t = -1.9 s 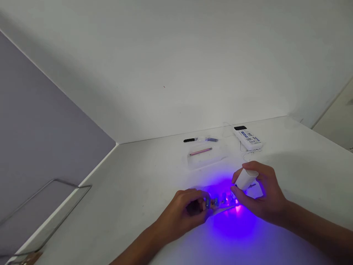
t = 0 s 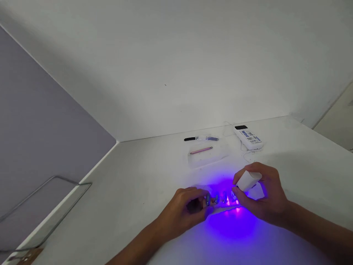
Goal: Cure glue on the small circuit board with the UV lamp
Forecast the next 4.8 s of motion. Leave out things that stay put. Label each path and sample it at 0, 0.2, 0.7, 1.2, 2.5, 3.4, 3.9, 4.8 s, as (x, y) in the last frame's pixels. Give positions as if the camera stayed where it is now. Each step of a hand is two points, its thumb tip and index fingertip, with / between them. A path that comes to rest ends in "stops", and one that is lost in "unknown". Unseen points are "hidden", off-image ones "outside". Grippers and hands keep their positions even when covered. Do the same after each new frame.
left hand: (210, 207)/(203, 213) (210, 207)/(204, 213) (211, 207)/(202, 213) (210, 208)/(210, 207) (213, 206)/(213, 204) stops
right hand: (237, 188)/(243, 171) (236, 186)/(244, 170) (236, 186)/(243, 171) (236, 186)/(240, 177) (237, 186)/(244, 171) (235, 187)/(239, 180) stops

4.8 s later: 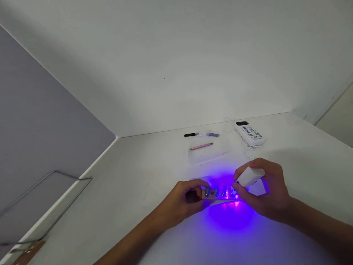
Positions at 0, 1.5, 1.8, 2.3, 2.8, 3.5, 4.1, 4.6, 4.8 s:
white handheld UV lamp: (248, 178) (248, 184) stops
right hand: (235, 183)/(241, 174) (237, 188)/(241, 188) (237, 188)/(239, 189) stops

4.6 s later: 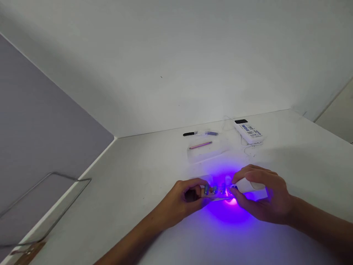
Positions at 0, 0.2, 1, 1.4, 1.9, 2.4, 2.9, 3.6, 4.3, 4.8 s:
right hand: (235, 187)/(238, 191) (236, 188)/(238, 191) (235, 188)/(233, 187) (235, 188)/(233, 186) (235, 188)/(234, 189) (235, 189)/(232, 189) (234, 190)/(238, 192) (234, 189)/(237, 191) stops

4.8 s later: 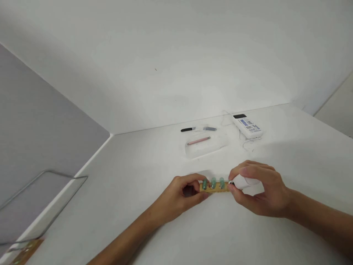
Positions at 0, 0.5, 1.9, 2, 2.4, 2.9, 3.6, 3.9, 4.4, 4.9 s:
white handheld UV lamp: (243, 181) (250, 173) (246, 174) stops
right hand: (233, 184)/(233, 184) (237, 176)/(243, 177) (234, 174)/(235, 166) (234, 175)/(235, 172) (234, 176)/(234, 175) (231, 179)/(234, 170) (231, 176)/(235, 175) (232, 178)/(242, 175) (233, 181)/(247, 182) (232, 180)/(242, 181)

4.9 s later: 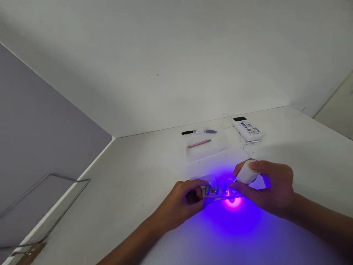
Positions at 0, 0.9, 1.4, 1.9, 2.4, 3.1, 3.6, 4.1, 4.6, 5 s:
right hand: (233, 181)/(243, 182) (235, 181)/(247, 178) (233, 180)/(251, 183) (233, 181)/(250, 183) (234, 181)/(245, 182) (233, 183)/(244, 186) (234, 184)/(242, 185) (232, 185)/(237, 183) stops

